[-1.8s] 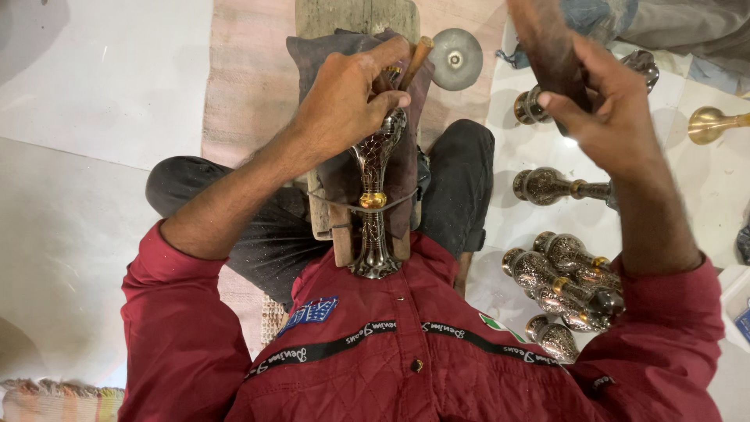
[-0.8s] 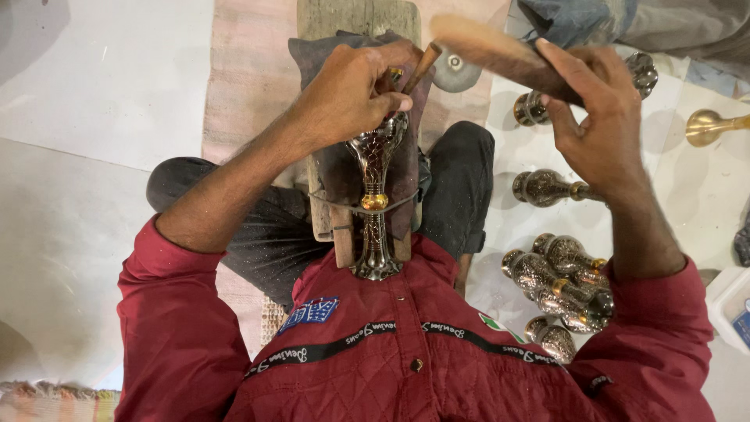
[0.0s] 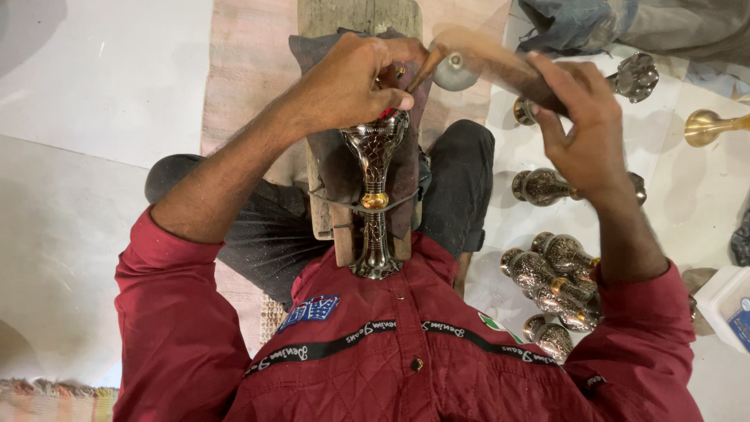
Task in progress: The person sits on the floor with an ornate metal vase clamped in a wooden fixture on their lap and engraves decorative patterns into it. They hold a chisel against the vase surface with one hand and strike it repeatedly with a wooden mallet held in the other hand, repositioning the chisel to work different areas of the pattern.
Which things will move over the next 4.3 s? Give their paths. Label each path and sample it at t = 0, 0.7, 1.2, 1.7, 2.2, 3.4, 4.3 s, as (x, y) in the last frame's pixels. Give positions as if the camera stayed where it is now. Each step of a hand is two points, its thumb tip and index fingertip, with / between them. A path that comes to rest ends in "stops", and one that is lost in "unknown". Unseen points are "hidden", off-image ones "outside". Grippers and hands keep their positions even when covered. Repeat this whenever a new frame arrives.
flat wooden mallet stick: (506, 68) (526, 53) (541, 37) (560, 41) (510, 52) (561, 36) (548, 39)
left hand: (409, 103)/(418, 69) (405, 98)/(410, 62) (410, 94)/(416, 56) (405, 101)/(419, 62) (410, 101)/(424, 61) (405, 100)/(417, 46) (407, 107)/(421, 67)
right hand: (535, 110)/(545, 48) (530, 103)/(537, 43) (535, 78)/(548, 11) (547, 84)/(556, 29) (545, 91)/(552, 33) (551, 71)/(557, 18) (547, 88)/(545, 32)

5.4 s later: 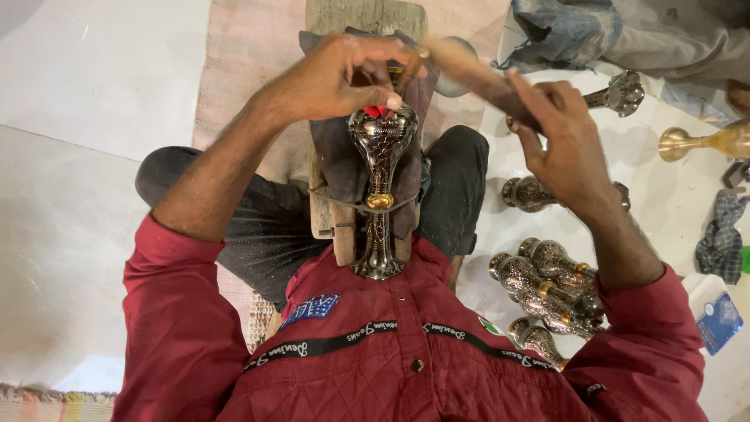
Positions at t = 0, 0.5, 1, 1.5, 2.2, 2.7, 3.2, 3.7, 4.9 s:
flat wooden mallet stick: (490, 86) (565, 48) (501, 56) (502, 55) (511, 54) (477, 100) (492, 41) (549, 35) (566, 40)
left hand: (398, 107)/(417, 73) (397, 100)/(409, 54) (401, 107)/(416, 61) (399, 111)/(416, 77) (403, 109)/(424, 80) (390, 103)/(403, 63) (394, 103)/(406, 62) (396, 106)/(410, 66) (393, 109)/(413, 84)
right hand: (520, 128)/(511, 77) (550, 82)/(572, 24) (545, 95)/(544, 32) (547, 96)/(551, 31) (557, 99)/(564, 42) (523, 135)/(504, 88) (559, 77)/(557, 19) (549, 76)/(557, 10) (563, 82)/(556, 24)

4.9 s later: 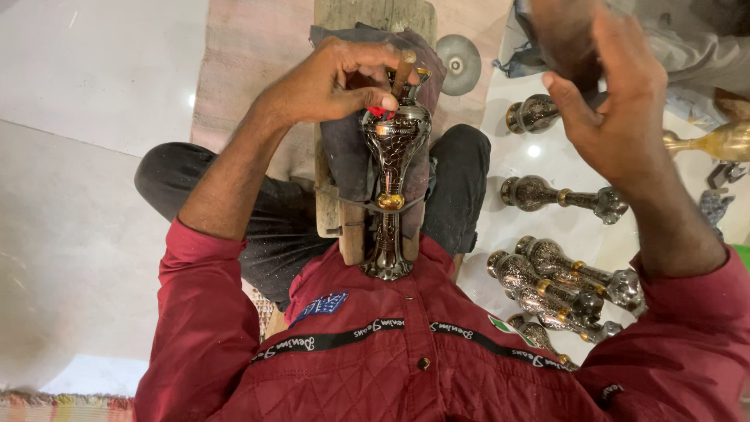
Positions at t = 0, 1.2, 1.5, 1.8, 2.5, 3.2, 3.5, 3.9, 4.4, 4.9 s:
flat wooden mallet stick: (567, 41) (445, 64) (423, 68) (431, 84) (437, 111) (451, 148) (523, 101) (556, 85) (486, 123) (542, 77)
small engraving chisel: (400, 81) (353, 50) (353, 49) (378, 40) (376, 35) (422, 90) (426, 90) (425, 90) (424, 83) (425, 83)
left hand: (392, 106)/(413, 81) (370, 50)/(355, 10) (371, 46)/(360, 10) (398, 50)/(388, 11) (386, 58)/(382, 14) (408, 115)/(441, 91) (409, 113)/(439, 94) (412, 115)/(439, 92) (404, 109)/(433, 90) (404, 110)/(432, 93)
right hand: (562, 82)/(558, 25) (405, 128)/(427, 105) (385, 138)/(417, 116) (399, 128)/(404, 97) (423, 129)/(415, 122) (471, 188)/(472, 140) (507, 148)/(524, 98) (522, 129)/(546, 77) (496, 159)/(497, 114) (525, 127)/(549, 75)

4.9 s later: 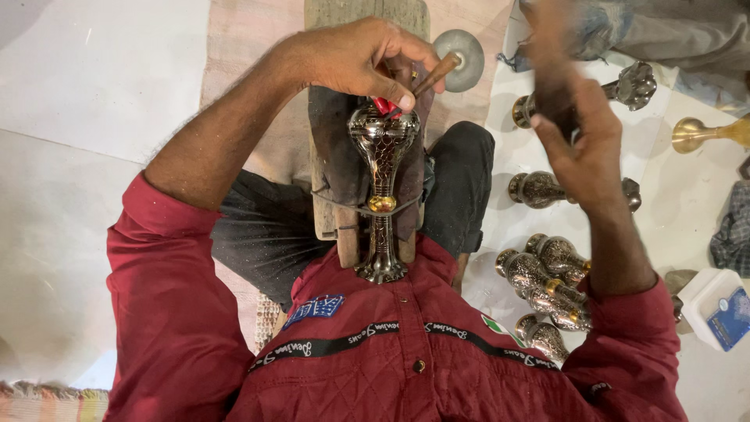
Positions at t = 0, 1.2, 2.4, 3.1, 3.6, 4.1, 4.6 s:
flat wooden mallet stick: (553, 68) (530, 56) (544, 45) (558, 59) (497, 85) (529, 46) (564, 52)
small engraving chisel: (430, 80) (411, 64) (419, 70) stops
left hand: (409, 109)/(438, 89) (408, 95)/(408, 61) (411, 101)/(422, 61) (411, 102)/(423, 64) (407, 101)/(421, 56) (411, 98)/(425, 51) (412, 99)/(430, 55)
right hand: (536, 120)/(560, 66) (537, 103)/(540, 50) (545, 85)/(554, 25) (538, 91)/(556, 36) (521, 124)/(519, 73) (540, 86)/(547, 26) (547, 89)/(563, 34)

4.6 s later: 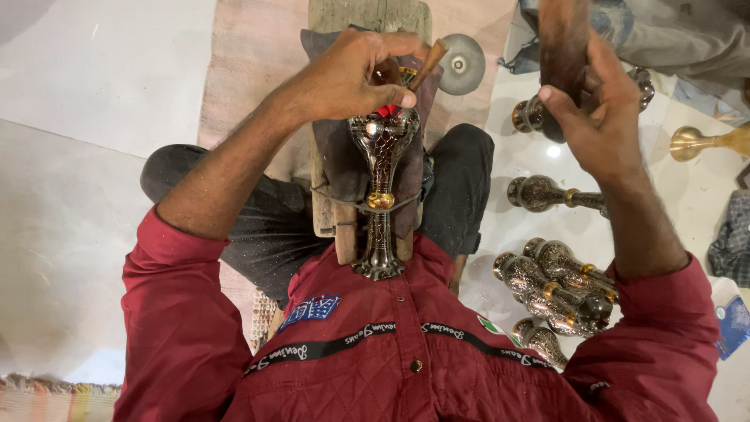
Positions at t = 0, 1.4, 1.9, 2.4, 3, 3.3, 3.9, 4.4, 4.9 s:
flat wooden mallet stick: (564, 59) (546, 65) (492, 92) (511, 48) (562, 50) (510, 51) (554, 53) (508, 56) (473, 104)
small engraving chisel: (424, 70) (428, 73) (413, 69) (415, 70) (416, 73) (415, 72) (417, 72) (417, 71) (373, 44)
left hand: (413, 102)/(432, 59) (414, 104)/(436, 74) (403, 100)/(419, 52) (406, 100)/(422, 44) (407, 105)/(428, 63) (407, 104)/(422, 65) (407, 105)/(427, 75) (406, 103)/(427, 75) (381, 54)/(383, 13)
right hand: (547, 95)/(563, 41) (535, 106)/(554, 49) (534, 120)/(519, 78) (553, 86)/(552, 28) (541, 91)/(559, 23) (555, 92)/(550, 39) (537, 97)/(553, 27) (545, 100)/(546, 49) (497, 128)/(484, 83)

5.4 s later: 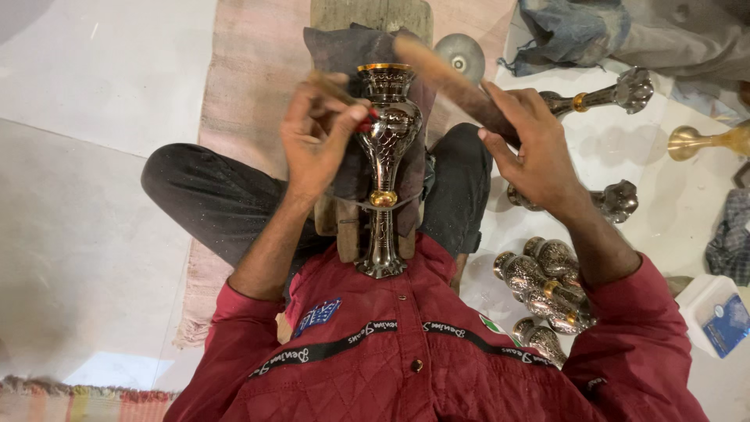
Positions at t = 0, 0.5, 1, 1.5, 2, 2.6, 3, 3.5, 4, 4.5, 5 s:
flat wooden mallet stick: (463, 91) (441, 94) (471, 50) (430, 49) (494, 70) (444, 62) (444, 69) (480, 76) (463, 74) (491, 57) (490, 68)
small engraving chisel: (346, 98) (368, 107) (371, 103) (371, 106) (382, 109) (381, 112) (382, 112) (382, 118) (384, 114) (395, 101) (398, 101)
left hand: (356, 108)/(344, 93) (383, 121)/(370, 91) (384, 115)/(371, 84) (391, 113)/(377, 87) (393, 119)/(379, 85) (391, 124)/(374, 106) (390, 125)/(379, 104) (394, 122)/(384, 106) (398, 122)/(389, 107) (393, 119)/(398, 78) (396, 121)/(401, 77)
right hand: (485, 134)/(490, 85) (477, 133)/(467, 85) (546, 70)/(505, 37) (523, 56)/(472, 21) (535, 83)/(493, 53) (571, 75)/(507, 59) (565, 87)/(497, 61) (566, 88)/(505, 53) (570, 77)/(500, 44) (586, 106)/(536, 61) (567, 102)/(549, 51)

